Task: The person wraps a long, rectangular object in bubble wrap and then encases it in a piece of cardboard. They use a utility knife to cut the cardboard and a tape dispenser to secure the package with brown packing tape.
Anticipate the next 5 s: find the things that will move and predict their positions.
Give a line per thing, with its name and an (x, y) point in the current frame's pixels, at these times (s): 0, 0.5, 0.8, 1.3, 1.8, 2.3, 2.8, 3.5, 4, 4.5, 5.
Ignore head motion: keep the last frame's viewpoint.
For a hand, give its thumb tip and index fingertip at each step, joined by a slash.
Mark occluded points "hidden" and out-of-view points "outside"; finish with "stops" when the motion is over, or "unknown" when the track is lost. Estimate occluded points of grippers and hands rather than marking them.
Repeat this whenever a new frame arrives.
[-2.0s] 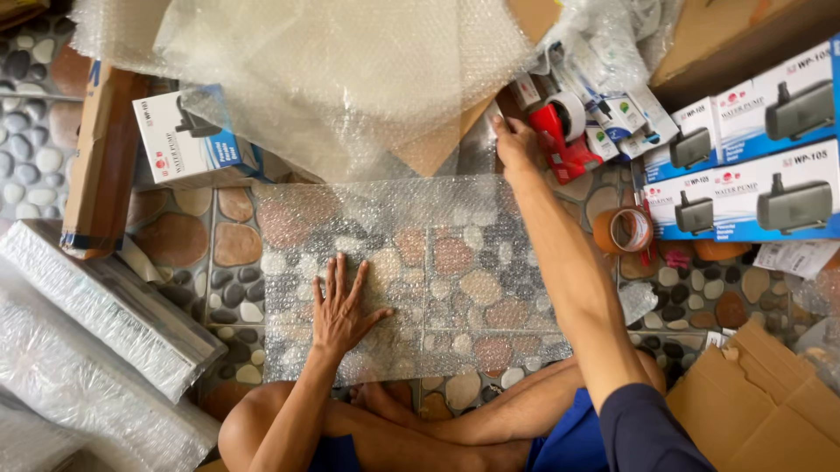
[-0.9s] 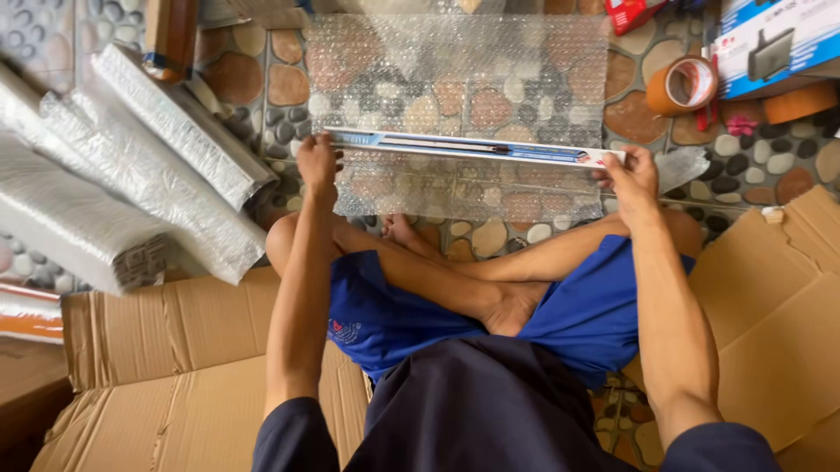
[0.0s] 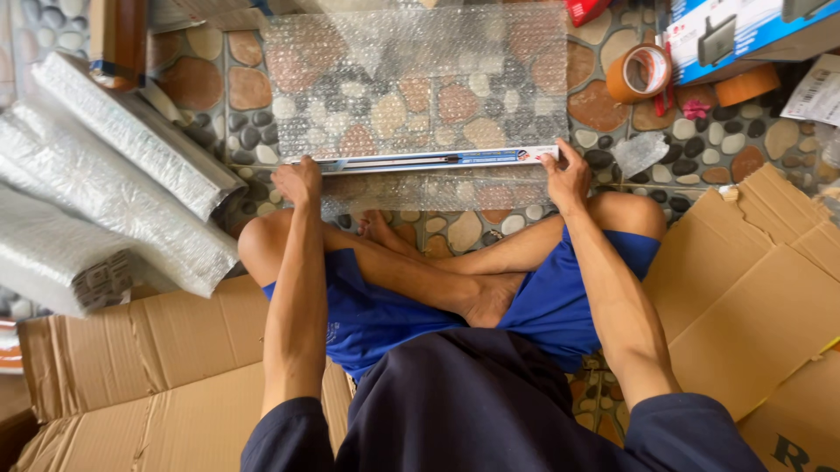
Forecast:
long white and blue lamp box: (427, 160) (422, 160) (428, 159) (419, 164) (421, 171) (432, 127) hidden hidden hidden hidden hidden
bubble wrap sheet: (420, 108) (419, 109) (419, 91) (420, 95) (429, 104) (426, 90) (422, 71) (328, 124) (424, 110) (431, 181) (449, 180)
red tape dispenser: (587, 10) (587, 10) (587, 10) (587, 10) (587, 10) (587, 10) (587, 10) (587, 10) (573, 2) (541, 65) (544, 57)
left hand: (305, 159)/(290, 171) (443, 223)/(424, 174) (413, 157)/(406, 151) (414, 154)/(404, 158) (436, 163)/(405, 153) (453, 151)/(429, 117) (458, 68)/(431, 61) (342, 130)/(341, 112) (437, 134)/(444, 127) (447, 192)/(439, 184) (463, 202)/(455, 181)
right hand: (543, 154)/(557, 138) (475, 197)/(478, 194) (481, 143)/(485, 139) (510, 171)/(520, 143) (509, 182)/(522, 146) (450, 126)/(472, 95) (456, 113)/(470, 64) (530, 84)/(524, 57) (570, 23)/(596, 10) (568, 91)/(573, 93) (500, 94)/(511, 92)

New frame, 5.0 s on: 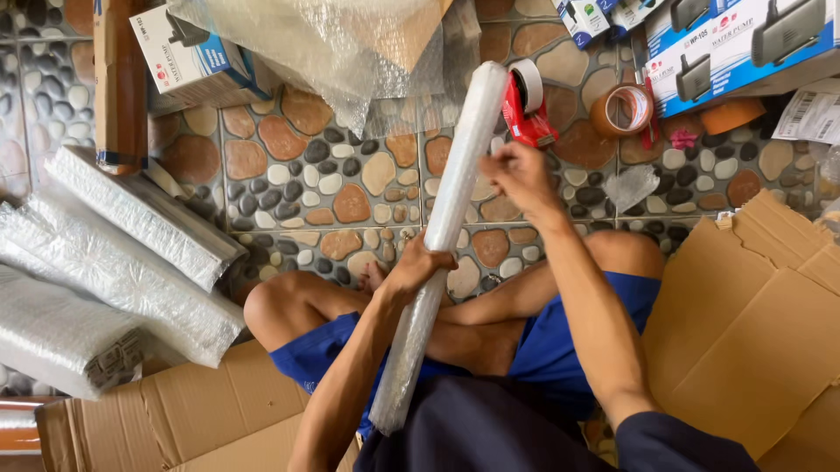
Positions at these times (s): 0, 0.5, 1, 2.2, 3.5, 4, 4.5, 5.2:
bubble wrap sheet: (440, 243) (383, 178) (397, 150) (371, 196) (382, 167) (363, 143) (352, 154) (337, 170)
red utility knife: (651, 121) (651, 121) (651, 121) (651, 121) (551, 177) (460, 175) (458, 168) (454, 157)
large cardboard sheet with blue print: (249, 452) (249, 452) (249, 452) hidden outside (232, 402) (301, 153) (393, 149)
left hand: (454, 264)/(446, 241) (408, 193)/(403, 170) (415, 143)/(395, 125) (392, 181)/(372, 199) outside unknown
right hand: (480, 160)/(490, 156) (538, 135)/(547, 129) (538, 177)/(546, 175) (565, 113)/(580, 92) (545, 201)/(550, 192) (463, 204)/(472, 188) (688, 217)/(724, 240) (458, 176)/(451, 151)

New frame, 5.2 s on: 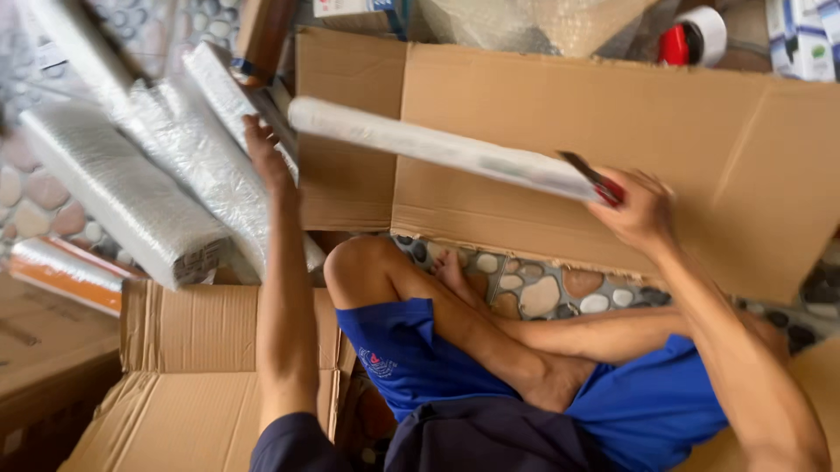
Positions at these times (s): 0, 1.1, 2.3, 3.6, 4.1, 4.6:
bubble wrap sheet: (453, 151) (440, 156) (484, 249) stops
red utility knife: (595, 180) (671, 179) (633, 138) (786, 263) outside outside
large cardboard sheet with blue print: (551, 164) (551, 164) (499, 150) (484, 132) hidden hidden
cardboard offcut: hidden hidden hidden (724, 170) outside (806, 430)
left hand: (253, 123)/(264, 118) (297, 105)/(271, 101) (634, 87)/(619, 93) (662, 69)/(611, 65) unknown
right hand: (592, 202)/(597, 173) (650, 197)/(646, 199) (633, 136)/(631, 149) (746, 243)/(761, 268) outside outside

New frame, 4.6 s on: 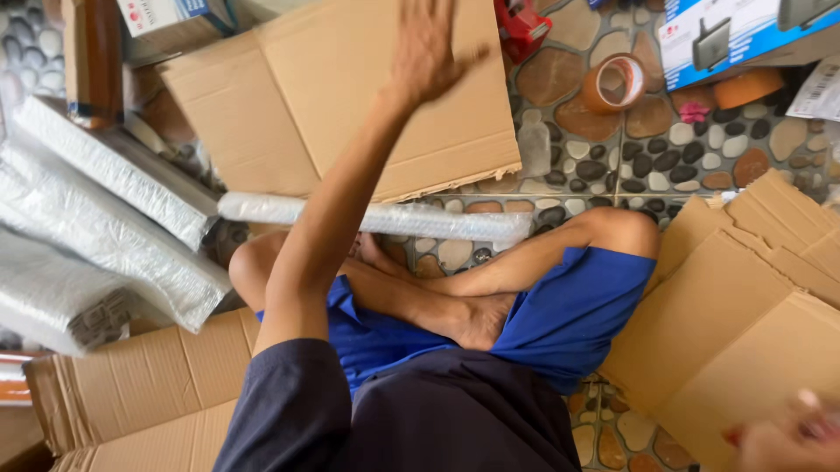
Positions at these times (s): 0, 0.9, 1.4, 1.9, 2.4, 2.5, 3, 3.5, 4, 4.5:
bubble wrap sheet: (374, 219) (240, 186) (361, 157) (396, 195) (387, 183) (391, 182) hidden hidden hidden hidden
red utility knife: (807, 430) (592, 125) stops
large cardboard sheet with blue print: hidden (352, 114) (369, 138) (379, 154) (376, 129) (382, 139) (372, 121) (378, 116) (378, 122) (382, 133)
right hand: (753, 387)/(764, 401) (477, 184)/(463, 158) (449, 199)/(441, 190) (447, 237)/(451, 232) (433, 199)/(449, 195) (438, 189)/(455, 186) (439, 189)/(437, 165) (434, 199)/(437, 166) (444, 191)/(457, 151) (470, 209)/(484, 178)

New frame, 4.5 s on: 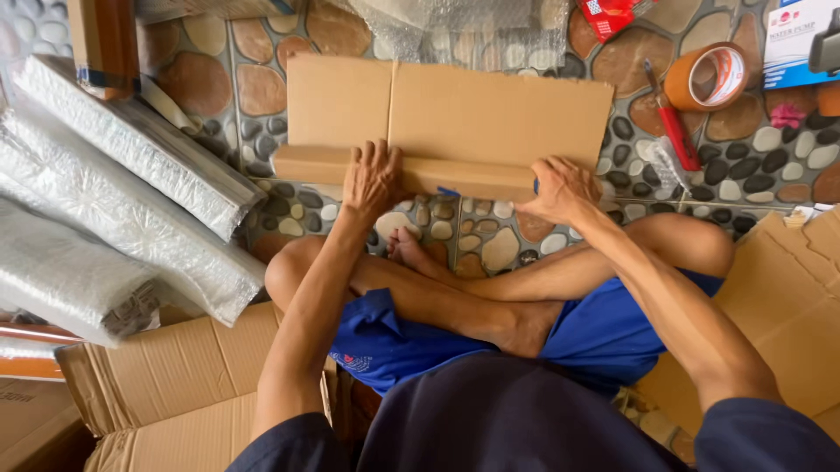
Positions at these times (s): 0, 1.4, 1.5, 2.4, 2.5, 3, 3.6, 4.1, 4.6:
large cardboard sheet with blue print: (444, 131) (448, 119) (448, 115) (461, 120) (459, 125) (466, 127) (490, 102) (527, 53) (473, 127)
left hand: (413, 191)/(394, 159) (462, 164)/(428, 126) (461, 161)/(425, 128) (457, 136)/(416, 106) (457, 131)/(415, 108) (458, 166)/(433, 112) (476, 127)/(432, 98) (495, 2)/(499, 39) (464, 145)/(430, 116)
right hand: (517, 207)/(536, 172) (486, 126)/(517, 126) (486, 121)/(516, 117) (467, 145)/(493, 111) (465, 149)/(492, 117) (467, 158)/(490, 122) (539, 139)/(576, 91) (460, 205)/(494, 178) (680, 93)/(694, 83)

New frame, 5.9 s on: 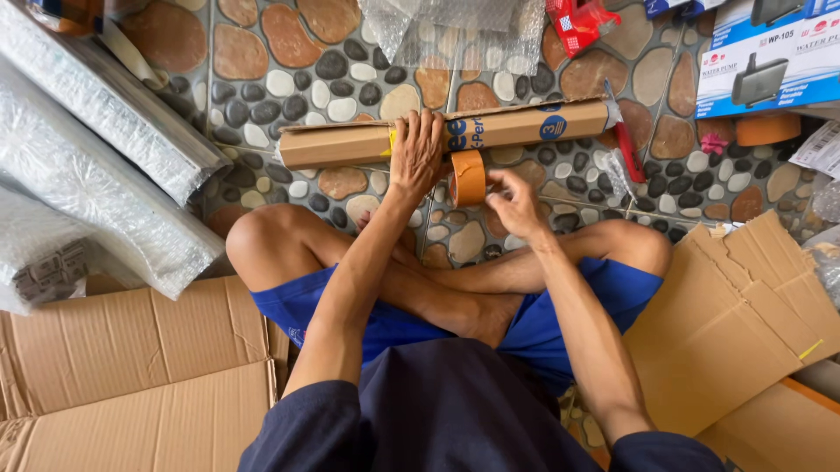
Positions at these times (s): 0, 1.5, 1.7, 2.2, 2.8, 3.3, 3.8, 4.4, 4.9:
large cardboard sheet with blue print: (444, 134) (441, 135) (440, 132) (439, 139) (439, 134) (438, 127) (442, 133) (439, 141) (468, 85)
brown packing tape roll: (467, 177) (465, 179) (467, 177) (466, 184) (466, 179) (466, 173) (478, 174) (471, 177) (528, 186)
left hand: (446, 170)/(436, 116) (436, 146)/(439, 118) (438, 143)/(440, 117) (441, 143)/(442, 118) (447, 141)/(442, 118) (450, 138)/(440, 112) (466, 168)/(441, 118) (468, 171)/(435, 120) (471, 144)/(443, 101)
right hand: (482, 192)/(480, 177) (463, 187)/(470, 139) (463, 187)/(474, 135) (477, 167)/(474, 131) (473, 178)/(472, 148) (485, 208)/(480, 211) (453, 103)/(464, 96) (454, 134)/(476, 120) (510, 185)/(519, 184)

